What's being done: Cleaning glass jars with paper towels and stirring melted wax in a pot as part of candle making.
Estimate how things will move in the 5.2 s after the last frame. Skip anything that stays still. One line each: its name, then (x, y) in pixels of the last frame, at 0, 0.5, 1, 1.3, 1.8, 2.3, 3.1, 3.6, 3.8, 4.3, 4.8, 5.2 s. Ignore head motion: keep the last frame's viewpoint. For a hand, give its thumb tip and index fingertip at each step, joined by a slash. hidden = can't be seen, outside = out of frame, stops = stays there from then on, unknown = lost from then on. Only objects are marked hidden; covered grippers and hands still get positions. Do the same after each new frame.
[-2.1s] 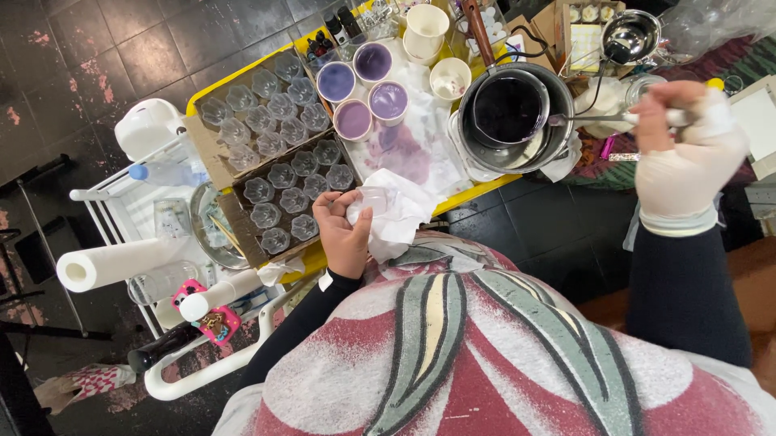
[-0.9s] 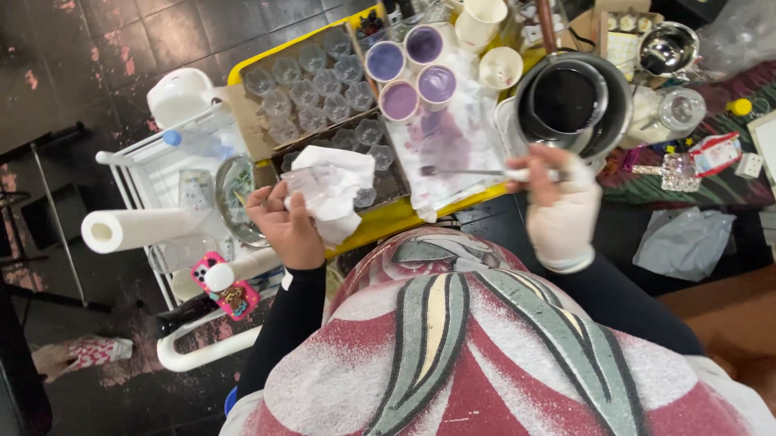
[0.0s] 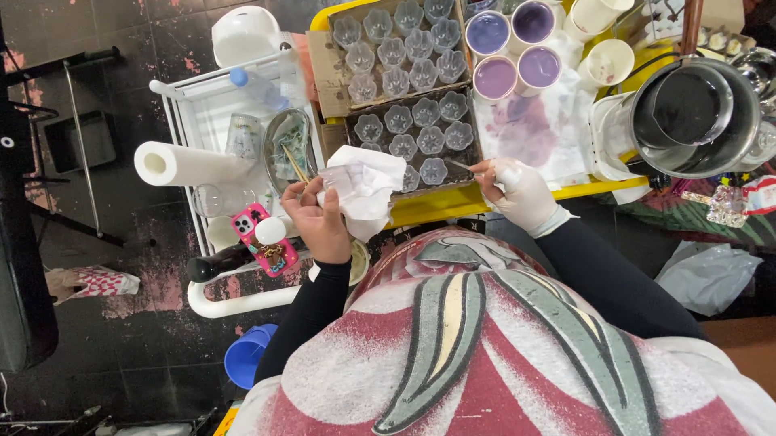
metal spoon with white handle: (475, 171) (482, 172) (479, 172) (473, 173) (474, 173) (736, 161) (745, 163) (726, 158) (739, 139) (717, 168) (717, 142) (719, 115)
small clear glass jar: (341, 180) (347, 178) (352, 179) (355, 179) (360, 179) (377, 169) (406, 168) stops
crumpled white paper towel: (369, 188) (374, 185) (379, 187) (381, 189) (386, 188) (403, 181) (429, 184) (427, 184) (427, 184) (430, 184) stops
left hand: (331, 191)/(304, 184) (336, 189)/(309, 180) (343, 189)/(316, 179) (345, 189)/(319, 179) (349, 187)/(325, 178) (365, 178)/(342, 164) (392, 174)/(371, 158) (391, 174)/(370, 158) (391, 174)/(369, 158) (394, 175)/(374, 158) stops
right hand: (480, 182)/(491, 184) (489, 181)/(503, 187) (484, 183)/(485, 178) (476, 185)/(482, 183) (478, 184)/(486, 183) (737, 176)/(751, 173) (732, 160)/(740, 152) (717, 151)/(738, 136) (723, 133)/(740, 122) (713, 151)/(719, 143) (721, 121)/(729, 107) (722, 102)/(749, 71)

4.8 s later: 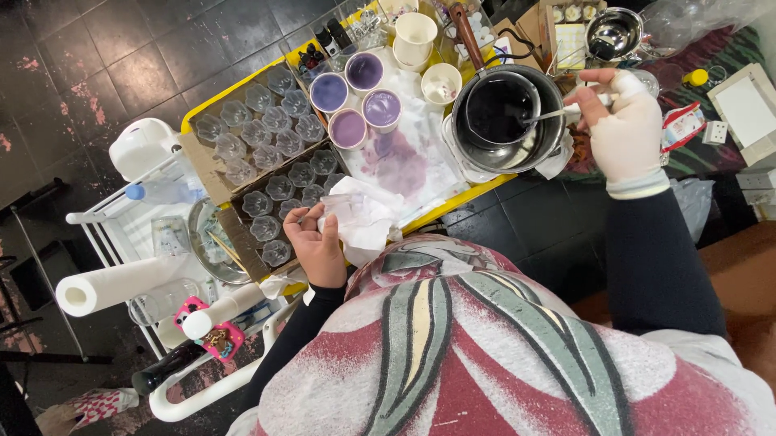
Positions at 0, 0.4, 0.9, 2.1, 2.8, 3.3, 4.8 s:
metal spoon with white handle: (560, 113) (553, 90) (512, 90) stops
small clear glass jar: (344, 211) (343, 208) (336, 216) (334, 216) (332, 216) (353, 224) (357, 216)
crumpled white paper towel: (369, 217) (370, 215) (366, 218) (364, 220) (364, 220) (401, 224) (445, 202)
small saucepan with wooden handle: (502, 109) (502, 109) (502, 109) (484, 112) (467, 119) stops
left hand: (331, 218)/(308, 209) (333, 218)/(311, 210) (329, 225)/(307, 221) (326, 227)/(303, 222) (324, 226)/(300, 221) (370, 231)/(339, 204) (380, 220)/(356, 199)
right hand: (580, 88)/(583, 74) (576, 72)/(587, 41) (557, 1)/outside (449, 54)/(471, 29) (594, 54)/(610, 37) (420, 187)/(399, 174) (453, 189)/(436, 187)

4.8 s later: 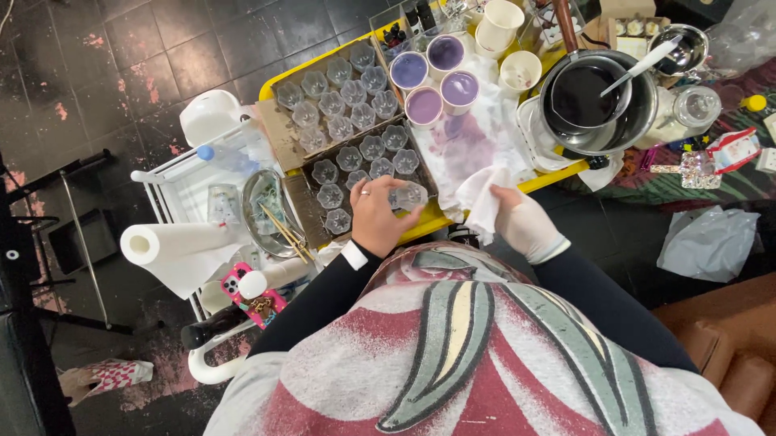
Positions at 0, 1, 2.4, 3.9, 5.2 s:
metal spoon with white handle: (637, 69) (637, 69) (637, 69) (610, 39) (667, 17)
small clear glass jar: (407, 196) (372, 188) stops
crumpled white paper towel: (484, 197) (456, 194) (426, 170) (465, 145) (465, 145)
small saucepan with wooden handle: (589, 93) (589, 93) (589, 93) (535, 86) (561, 76)
left hand: (419, 208)/(398, 183) (442, 212)/(429, 171) (409, 165)/(400, 138) (471, 43)/(479, 44) (494, 77)/(478, 62)
right hand: (495, 185)/(477, 182) (487, 180)/(457, 167) (528, 217)/(514, 211) (573, 79)/(569, 79) (607, 91)/(602, 93)

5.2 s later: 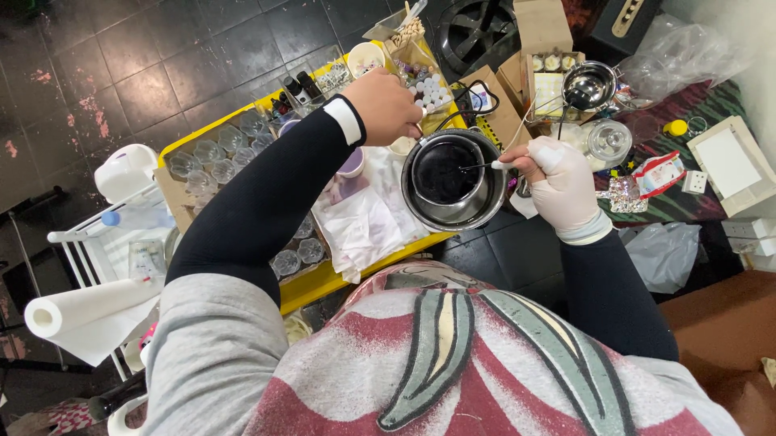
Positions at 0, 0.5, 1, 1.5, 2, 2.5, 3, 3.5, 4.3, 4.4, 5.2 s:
metal spoon with white handle: (491, 165) (492, 171) (474, 184) (471, 180) (475, 195) (473, 206) (447, 217) (443, 205) (463, 202) (454, 204) (446, 210)
small saucepan with wooden handle: (447, 170) (446, 171) (435, 174) (437, 179) (441, 182) (433, 207) (415, 237) (410, 242) (411, 245) (409, 249) (409, 254)
left hand: (416, 138)/(402, 123) (403, 151)/(383, 141) (384, 176)/(364, 171) (391, 201)/(370, 203) (398, 207)/(379, 210) (393, 231)/(375, 235) (378, 261)/(361, 268) (376, 266)/(362, 275) (379, 268)/(360, 271) (378, 264)/(356, 252) (431, 227)/(429, 225)
right hand: (507, 161)/(506, 159) (512, 165)/(509, 163) (492, 180)/(490, 174) (498, 179)/(493, 176) (483, 202)/(497, 199) (480, 207)/(492, 195) (453, 223)/(460, 210) (454, 209)/(458, 195) (479, 192)/(486, 180) (473, 196)/(475, 189) (445, 202)/(448, 199)

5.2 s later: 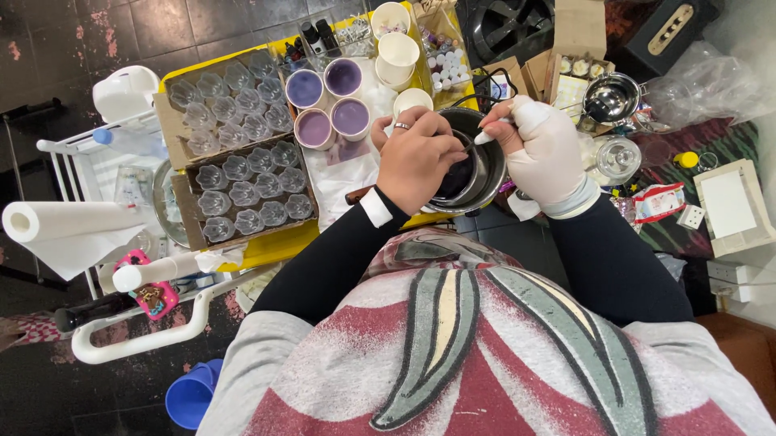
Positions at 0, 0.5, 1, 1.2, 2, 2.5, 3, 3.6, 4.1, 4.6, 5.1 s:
metal spoon with white handle: (480, 139) (477, 137) (485, 142) (487, 152) (488, 162) (492, 154) (498, 157) (499, 154) (505, 162) (509, 161) (503, 159)
left hand: (460, 158)/(457, 155) (450, 160)/(449, 161) (444, 163)/(443, 157) (430, 136)/(437, 151) (436, 132)/(432, 137) (433, 139)/(439, 159) (430, 140)/(437, 160) (435, 133)/(443, 152) (423, 122)/(441, 147) (441, 162)/(431, 133) (454, 181)/(451, 157)
right hand: (486, 122)/(489, 122) (483, 116)/(487, 116) (495, 128)/(501, 128) (506, 142)/(515, 145) (493, 169)/(510, 159) (508, 155)/(527, 147) (515, 157)/(535, 148) (518, 157)/(537, 149) (524, 163)/(542, 155) (524, 160)/(546, 150) (512, 149)/(535, 142)

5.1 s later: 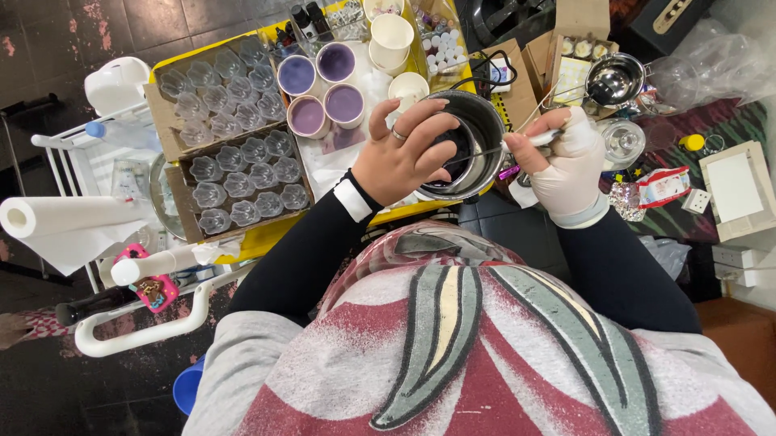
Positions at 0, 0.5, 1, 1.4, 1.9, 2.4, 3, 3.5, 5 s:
metal spoon with white handle: (501, 149) (507, 148) (492, 144) (496, 144) (504, 140) (506, 149) (512, 143) (537, 141) (537, 119)
left hand: (450, 173)/(447, 148) (446, 164)/(434, 142) (359, 178)/(422, 121) (328, 171)/(327, 149) (343, 207)/(338, 199) (362, 212)/(351, 185) (373, 176)/(368, 147) (403, 183)/(394, 158) (400, 180)/(392, 160)
right hand: (510, 138)/(534, 131) (522, 130)/(543, 127) (503, 143)/(524, 131) (509, 142)/(528, 133) (522, 133)/(540, 132) (523, 142)/(542, 137) (527, 155)/(539, 143) (568, 133)/(572, 134) (578, 95)/(580, 87)

